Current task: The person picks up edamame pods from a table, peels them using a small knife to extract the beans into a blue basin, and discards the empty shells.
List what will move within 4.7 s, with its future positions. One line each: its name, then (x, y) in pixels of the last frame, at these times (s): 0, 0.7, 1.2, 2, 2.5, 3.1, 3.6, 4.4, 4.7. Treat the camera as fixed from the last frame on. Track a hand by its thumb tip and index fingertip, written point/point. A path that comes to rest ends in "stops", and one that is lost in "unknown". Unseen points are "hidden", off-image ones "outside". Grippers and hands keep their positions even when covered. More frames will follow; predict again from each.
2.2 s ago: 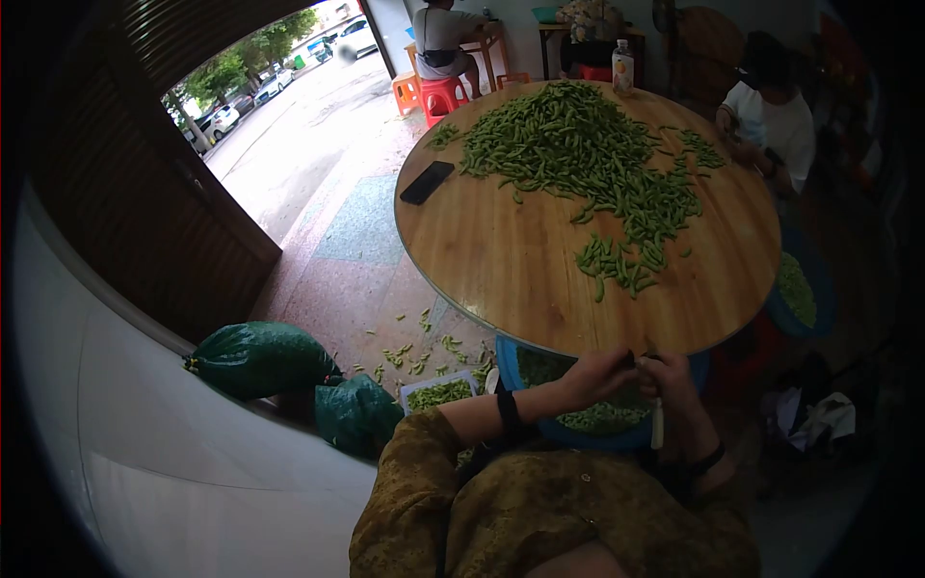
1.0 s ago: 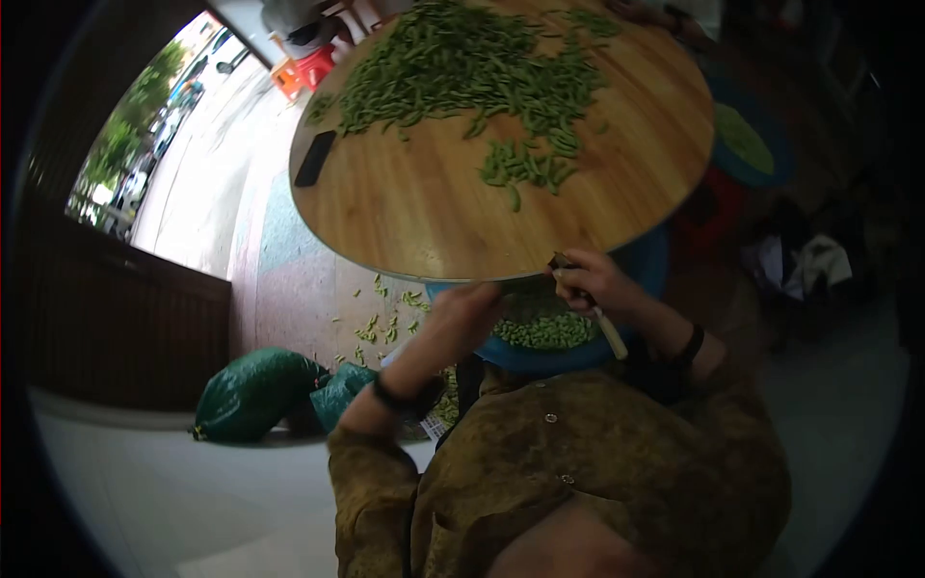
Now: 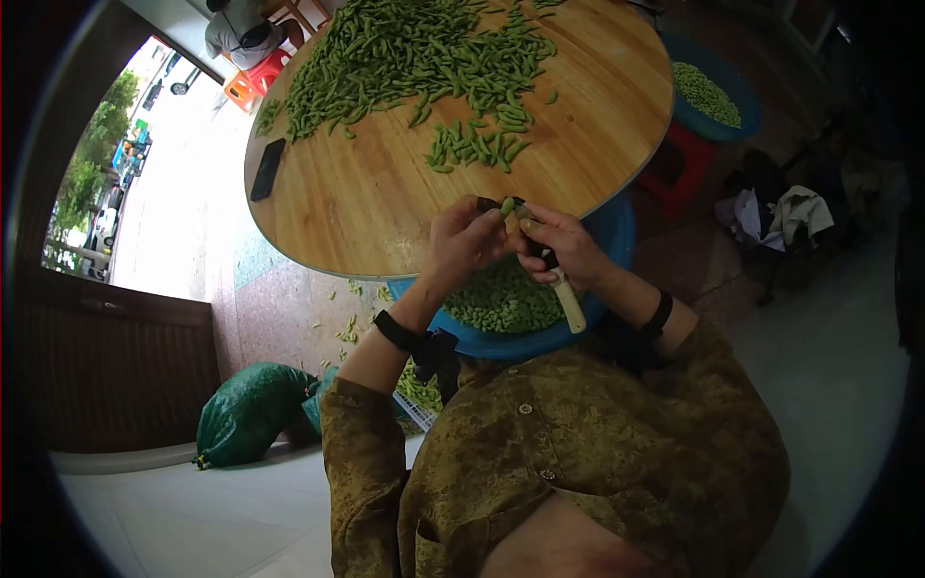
small knife with cream handle: (555, 276) (547, 277) (554, 283) (531, 229) (532, 236) (530, 255) (563, 282) (561, 284) (539, 274)
green edamame pod: (507, 208) (501, 207) (507, 218) (520, 231) (522, 245) (523, 261) (517, 261) hidden hidden
green edamame pod: hidden hidden hidden hidden hidden (433, 173) (433, 173) (429, 169) (487, 211)
left hand: (495, 211)/(499, 218) (482, 212)/(492, 212) (496, 236)/(488, 219) (508, 249)/(504, 247) (510, 265)/(509, 260) (518, 268)/(528, 261) (507, 280)/(504, 270) (427, 182)/(429, 170) (482, 222)/(475, 217)
right hand: (527, 225)/(511, 224) (518, 223)/(498, 216) (524, 227)/(512, 224) (520, 240)/(519, 225) (527, 246)/(531, 235) (530, 268)/(537, 251) (525, 264)/(525, 261) (525, 250)/(511, 247) (511, 224)/(495, 224)

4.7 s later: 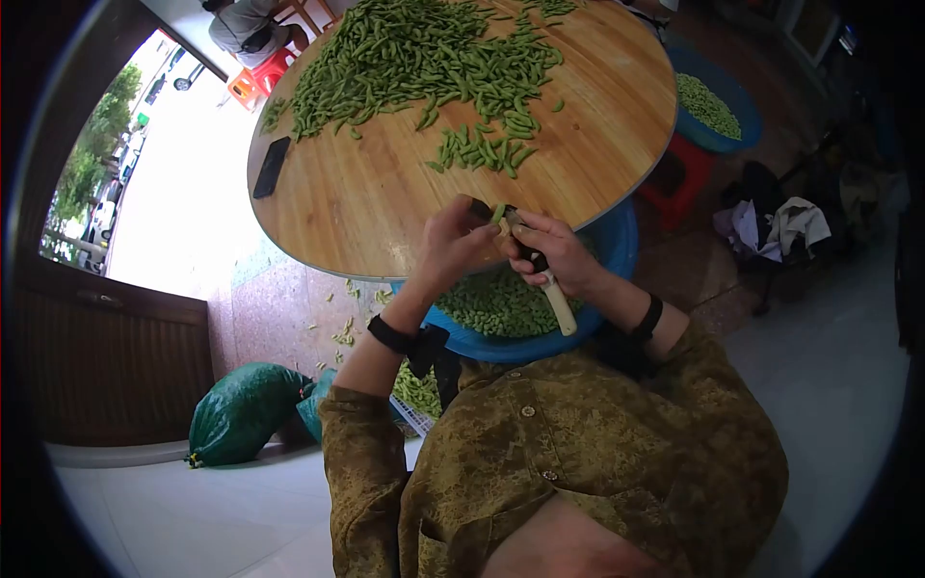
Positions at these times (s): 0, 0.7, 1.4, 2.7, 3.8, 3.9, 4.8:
small knife with cream handle: (545, 277) (549, 285) (553, 289) (517, 245) (582, 267) (577, 264) (558, 279)
green edamame pod: (497, 214) (493, 225) (496, 222) (501, 266) hidden hidden hidden
green edamame pod: hidden hidden hidden hidden (506, 163) (511, 175) (513, 214)
left hand: (490, 225)/(483, 220) (491, 236)/(488, 242) (493, 234)/(486, 235) (496, 287)/(493, 281) (500, 171)/(495, 162) (506, 186)/(503, 182) (504, 222)/(506, 218)
right hand: (519, 228)/(503, 227) (517, 240)/(491, 231) (524, 233)/(506, 231) (512, 261)/(521, 246) (558, 226)/(548, 224) (553, 222)/(541, 216) (530, 237)/(510, 212)

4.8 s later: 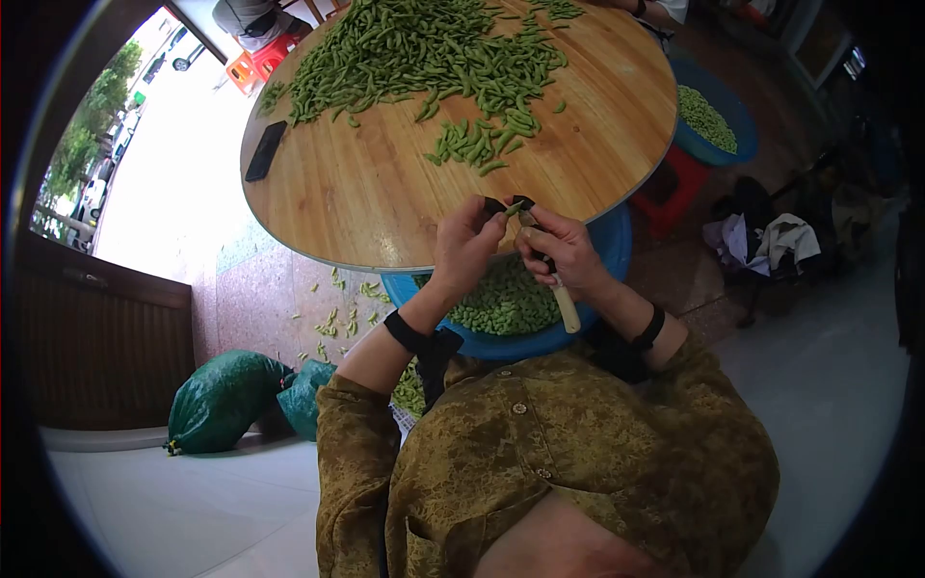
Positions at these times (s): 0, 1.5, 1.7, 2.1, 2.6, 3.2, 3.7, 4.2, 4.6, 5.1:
small knife with cream handle: (554, 277) (567, 292) (573, 289) (562, 289) (564, 288) (530, 247) (560, 280) (568, 266) (560, 277) (554, 279)
green edamame pod: (512, 210) (500, 225) (500, 224) (509, 233) (509, 241) (509, 250) hidden hidden hidden hidden
green edamame pod: (491, 168) (491, 168) (491, 168) (491, 168) (491, 168) (491, 168) (491, 168) (514, 182) (515, 208) (512, 207)
left hand: (502, 217)/(504, 214) (495, 230)/(498, 222) (496, 232)/(499, 224) (506, 241)/(509, 242) (498, 238)/(503, 237) (506, 245)/(508, 250) (454, 228)/(455, 222) (506, 187)/(504, 196) (504, 214)/(506, 222) (497, 213)/(506, 212)
right hand: (528, 234)/(509, 208) (530, 258)/(514, 254) (533, 254)/(515, 228) (531, 254)/(506, 231) (533, 258)/(505, 233) (517, 259)/(519, 247) (525, 240)/(513, 234) (548, 213)/(536, 216) (537, 225)/(524, 229) (530, 224)/(511, 219)

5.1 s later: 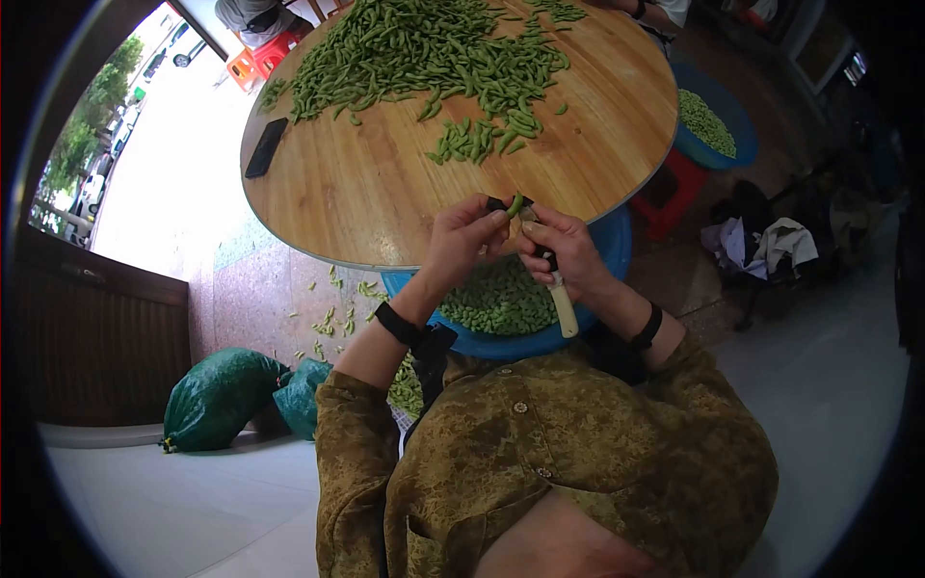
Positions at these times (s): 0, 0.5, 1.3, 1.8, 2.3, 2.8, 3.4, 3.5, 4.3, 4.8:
small knife with cream handle: (555, 279) (562, 284) (531, 224) (534, 232) (545, 240) (534, 289) (563, 293) (566, 288) (547, 280) (534, 254)
green edamame pod: (515, 207) (511, 217) (512, 227) (517, 251) (525, 256) hidden hidden hidden hidden hidden
green edamame pod: hidden hidden hidden hidden hidden hidden (473, 134) (473, 136) (502, 215) (507, 242)
left hand: (499, 213)/(509, 211) (508, 230)/(502, 224) (507, 239)/(508, 241) (514, 262)/(510, 261) (514, 281)/(518, 262) (408, 327)/(407, 321) (480, 144)/(470, 139) (476, 146)/(467, 139) (496, 226)/(498, 222) (490, 234)/(500, 233)
right hand: (532, 224)/(513, 219) (535, 226)/(519, 224) (519, 238)/(524, 217) (523, 239)/(529, 227) (540, 252)/(549, 238) (531, 297)/(532, 282) (522, 280)/(528, 280) (522, 259)/(524, 264) (522, 239)/(504, 228) (523, 256)/(506, 242)

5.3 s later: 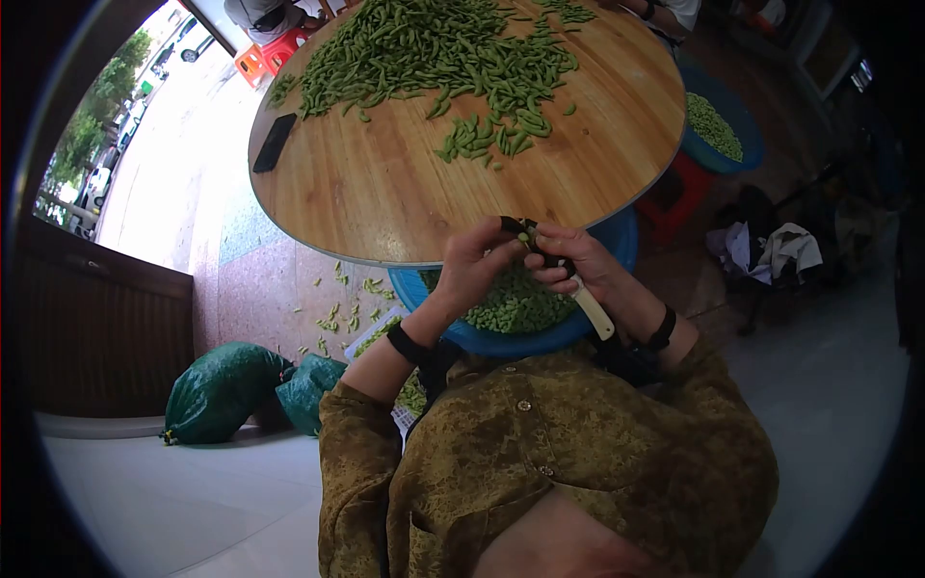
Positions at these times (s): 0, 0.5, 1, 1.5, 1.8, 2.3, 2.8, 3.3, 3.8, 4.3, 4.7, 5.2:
small knife with cream handle: (572, 283) (560, 285) (561, 286) (549, 238) (517, 165) (531, 203) (547, 251) (565, 265) (557, 274) (563, 273) (554, 247) (548, 246)
green edamame pod: (523, 237) (514, 231) (511, 235) (519, 251) (506, 259) hidden hidden hidden hidden hidden hidden hidden
green edamame pod: hidden hidden hidden hidden hidden hidden (491, 146) (515, 194) (510, 214) (515, 222) (522, 237) hidden
left hand: (517, 247)/(518, 231) (508, 236)/(512, 235) (501, 237)/(505, 233) (508, 254)/(511, 254) (497, 260)/(504, 257) (401, 337)/(405, 328) (483, 159)/(493, 155) (511, 197)/(509, 205) (503, 218)/(506, 222) (506, 219)/(510, 222) (511, 232)/(515, 233) (443, 274)/(439, 272)
right hand: (543, 239)/(527, 237) (534, 251)/(510, 229) (531, 254)/(506, 228) (538, 256)/(534, 239) (512, 172)/(521, 163) (496, 161)/(498, 149) (535, 269)/(532, 261) (544, 218)/(531, 221) (527, 232)/(519, 239) (536, 238)/(520, 239) (537, 258)/(521, 239) (535, 258)/(535, 253)

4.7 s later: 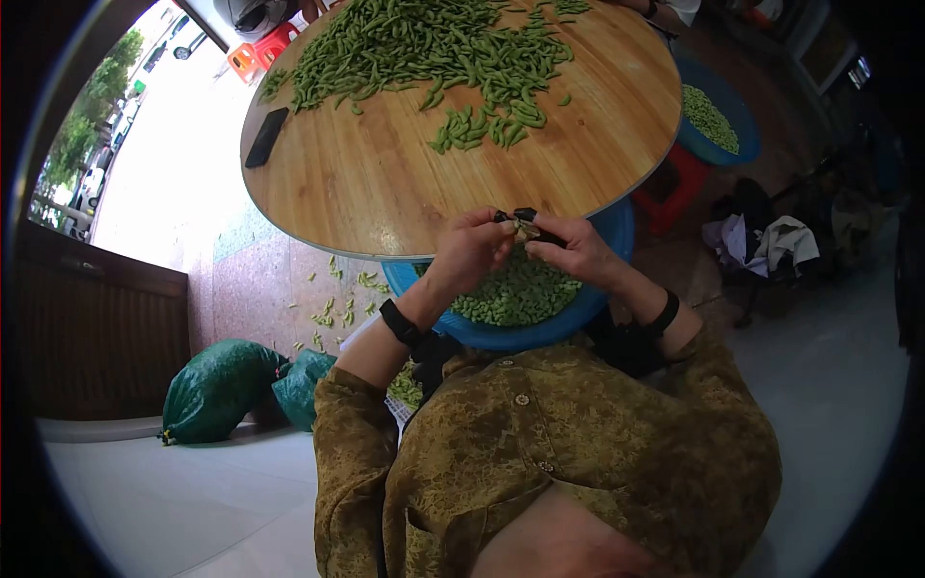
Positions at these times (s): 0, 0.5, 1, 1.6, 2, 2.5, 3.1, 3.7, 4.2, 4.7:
small knife with cream handle: (549, 238) (544, 238) (554, 270) (542, 254) (541, 261) (550, 258) (563, 267) (561, 263) (552, 261) (553, 261)
green edamame pod: hidden (436, 147) (437, 133) (496, 178) (496, 198) (504, 209) hidden hidden hidden hidden
green edamame pod: hidden hidden hidden hidden hidden hidden hidden (461, 134) (509, 198) (502, 207)
left hand: (506, 223)/(510, 224) (437, 266)/(433, 265) (437, 137)/(434, 133) (486, 181)/(488, 186) (491, 203)/(496, 201) (493, 205)/(498, 206) (436, 262)/(438, 253) (462, 149)/(467, 140) (502, 204)/(501, 209) (496, 208)/(498, 209)
right hand: (533, 249)/(517, 230) (530, 250)/(530, 244) (513, 249)/(515, 253) (520, 206)/(507, 206) (519, 215)/(496, 204) (525, 231)/(502, 212) (522, 244)/(524, 244) (536, 219)/(519, 210) (527, 218)/(505, 197) (528, 227)/(508, 216)

